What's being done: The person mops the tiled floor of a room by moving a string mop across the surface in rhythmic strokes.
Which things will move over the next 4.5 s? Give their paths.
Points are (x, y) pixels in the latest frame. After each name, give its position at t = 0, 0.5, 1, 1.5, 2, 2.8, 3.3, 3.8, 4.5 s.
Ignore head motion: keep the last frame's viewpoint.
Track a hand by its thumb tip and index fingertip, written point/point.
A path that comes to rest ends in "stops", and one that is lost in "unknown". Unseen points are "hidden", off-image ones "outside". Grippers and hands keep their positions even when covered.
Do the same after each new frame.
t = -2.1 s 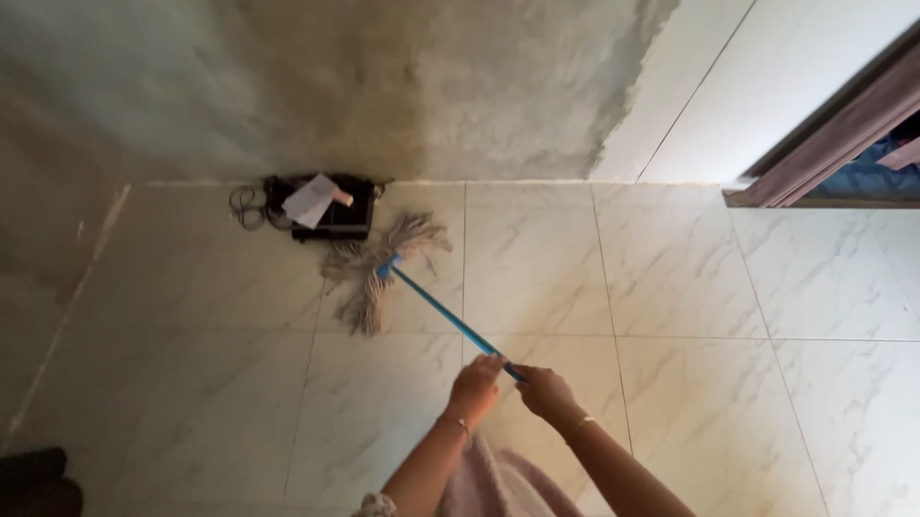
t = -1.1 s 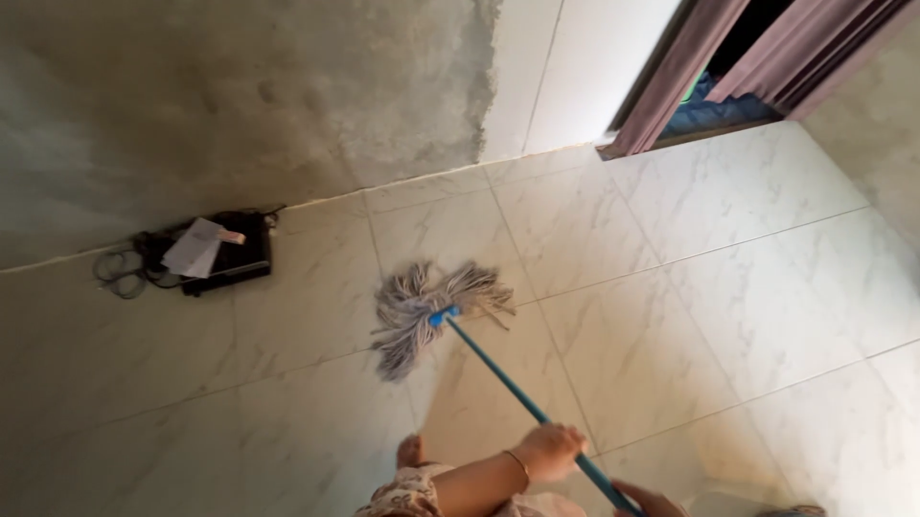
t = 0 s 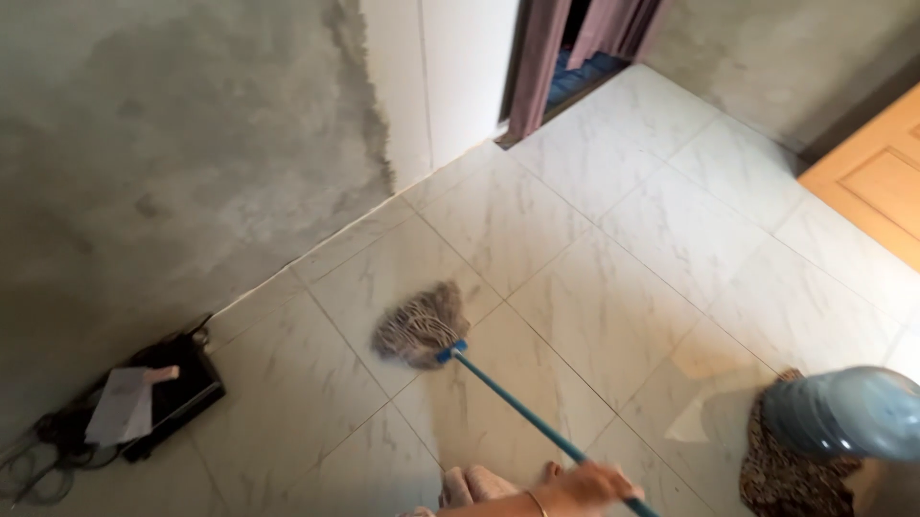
string mop with blue handle: (453, 352) (414, 282) (402, 262) (473, 353) (453, 283) (464, 303) (500, 312) (529, 209) (584, 230)
left hand: (610, 503)/(625, 481) (514, 438)/(516, 423) (483, 431)/(482, 402) outside (502, 412)/(501, 400) (507, 457)/(504, 438) (534, 454)/(514, 459) (509, 348)/(505, 342) (578, 304)/(561, 303)
right hand: (653, 509)/(643, 483) (534, 453)/(536, 431) (504, 392)/(500, 375) outside (490, 467)/(497, 469) outside outside (489, 387)/(489, 382) (520, 316)/(529, 319)

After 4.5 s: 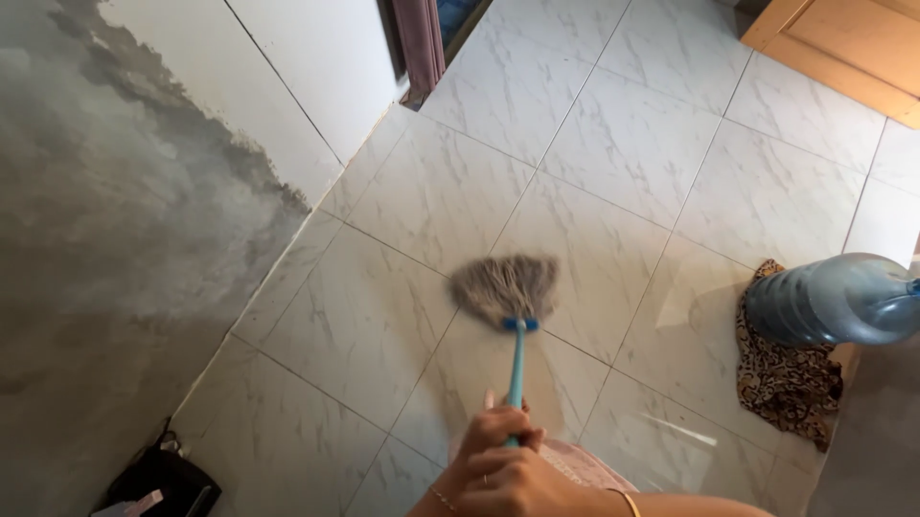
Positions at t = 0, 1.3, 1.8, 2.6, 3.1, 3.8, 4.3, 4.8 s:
string mop with blue handle: (520, 325) (566, 169) (505, 195) (566, 151) (536, 189) (548, 185) (559, 162) (507, 254)
left hand: (538, 428)/(517, 437) (527, 299)/(522, 296) (513, 297)/(492, 296) (528, 280)/(525, 276) (519, 290)/(511, 284) (553, 285)/(537, 282) (527, 288)/(522, 279) (504, 339)/(497, 327)
right hand: (469, 505)/(482, 501) (464, 330)/(486, 333) (423, 310)/(451, 312) (473, 293)/(491, 305) (437, 297)/(465, 312) (484, 281)/(503, 300) (461, 288)/(479, 304) (440, 267)/(468, 298)

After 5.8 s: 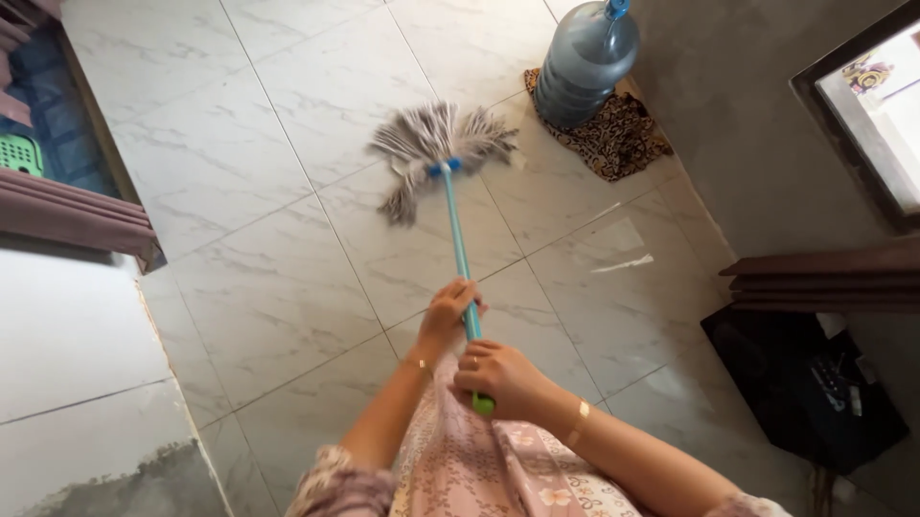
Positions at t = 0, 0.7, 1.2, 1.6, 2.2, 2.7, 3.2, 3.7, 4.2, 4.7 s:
string mop with blue handle: (446, 168) (528, 218) (508, 112) (448, 160) (423, 14) (387, 49) outside outside outside outside
left hand: (485, 308)/(476, 300) (567, 304)/(550, 308) (504, 262)/(501, 253) (499, 224)/(480, 231) (421, 184)/(426, 178) (425, 153)/(412, 154) (434, 93)/(412, 103) (430, 23)/(433, 32) outside (486, 2)/(477, 8)
right hand: (451, 390)/(470, 393) (528, 381)/(571, 390) (466, 324)/(487, 325) (415, 243)/(465, 248) (361, 217)/(377, 214) (333, 143)/(364, 150) (358, 116)/(374, 108) (378, 42)/(397, 39) outside outside

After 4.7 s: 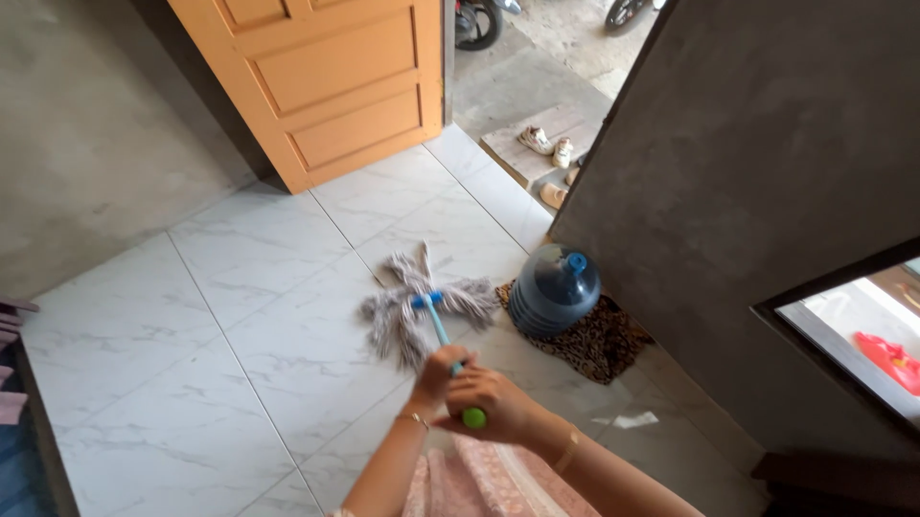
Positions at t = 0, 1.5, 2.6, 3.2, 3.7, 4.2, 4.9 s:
string mop with blue handle: (427, 300) (352, 278) (273, 413) (211, 367) (198, 347) (76, 303) (119, 373)
left hand: (475, 359)/(466, 363) (424, 335)/(416, 342) (388, 405)/(381, 423) (380, 356)/(372, 365) (368, 407)/(373, 411) (212, 457)/(194, 438) (303, 422)/(310, 394)
right hand: (434, 432)/(459, 422) (403, 401)/(417, 392) (359, 496)/(384, 474) (355, 357)/(365, 367) (409, 463)/(400, 424) (249, 373)/(242, 352) (358, 440)/(344, 408)

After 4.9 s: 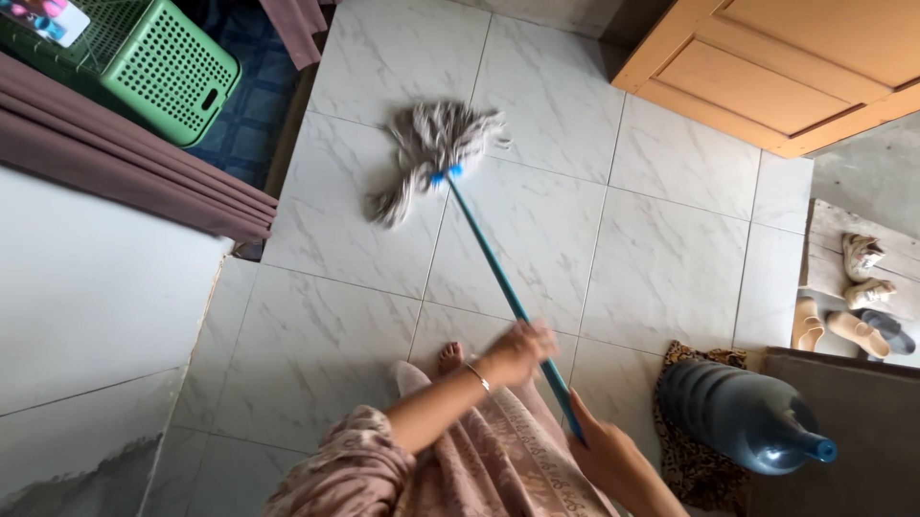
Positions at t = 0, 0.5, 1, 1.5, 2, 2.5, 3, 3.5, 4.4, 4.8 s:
string mop with blue handle: (447, 175) (418, 129) (383, 48) (416, 184) (380, 144) (353, 72) (393, 234) (373, 253) (412, 383) (332, 392)
left hand: (531, 360)/(556, 345) (497, 323)/(505, 293) (419, 359)/(418, 335) (551, 351)/(568, 320) (488, 339)/(491, 311) (428, 373)/(422, 349) (548, 372)/(564, 343) (525, 388)/(527, 357) (623, 434)/(618, 424) (523, 383)/(521, 382)
right hand: (572, 435)/(574, 389) (522, 336)/(528, 300) (454, 222)/(459, 196) (587, 402)/(581, 365) (505, 350)/(506, 323) (442, 236)/(447, 213) (611, 423)/(596, 378) (568, 428)/(559, 390) (749, 512)/(704, 454) (624, 457)/(589, 415)

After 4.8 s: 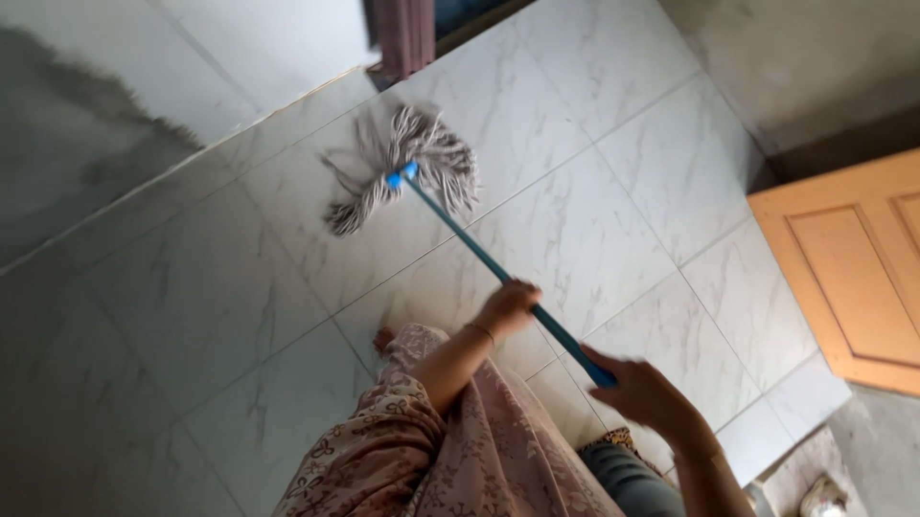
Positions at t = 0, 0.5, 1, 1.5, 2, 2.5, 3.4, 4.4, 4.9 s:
string mop with blue handle: (404, 175) (272, 165) (253, 262) (124, 268) (82, 267) (182, 297) outside outside outside
left hand: (531, 307)/(530, 305) (416, 290)/(416, 276) (487, 323)/(479, 321) (345, 295)/(349, 291) (328, 310)/(322, 282) (445, 240)/(431, 239) (233, 317)/(193, 315) (169, 274)/(151, 270) (134, 345)/(82, 374)
right hand: (589, 391)/(582, 347) (451, 357)/(429, 310) (543, 369)/(534, 336) (376, 344)/(364, 311) (369, 308)/(344, 285) (479, 248)/(453, 231) (191, 289)/(158, 280) (195, 260)/(158, 259) (103, 355)/(74, 353)

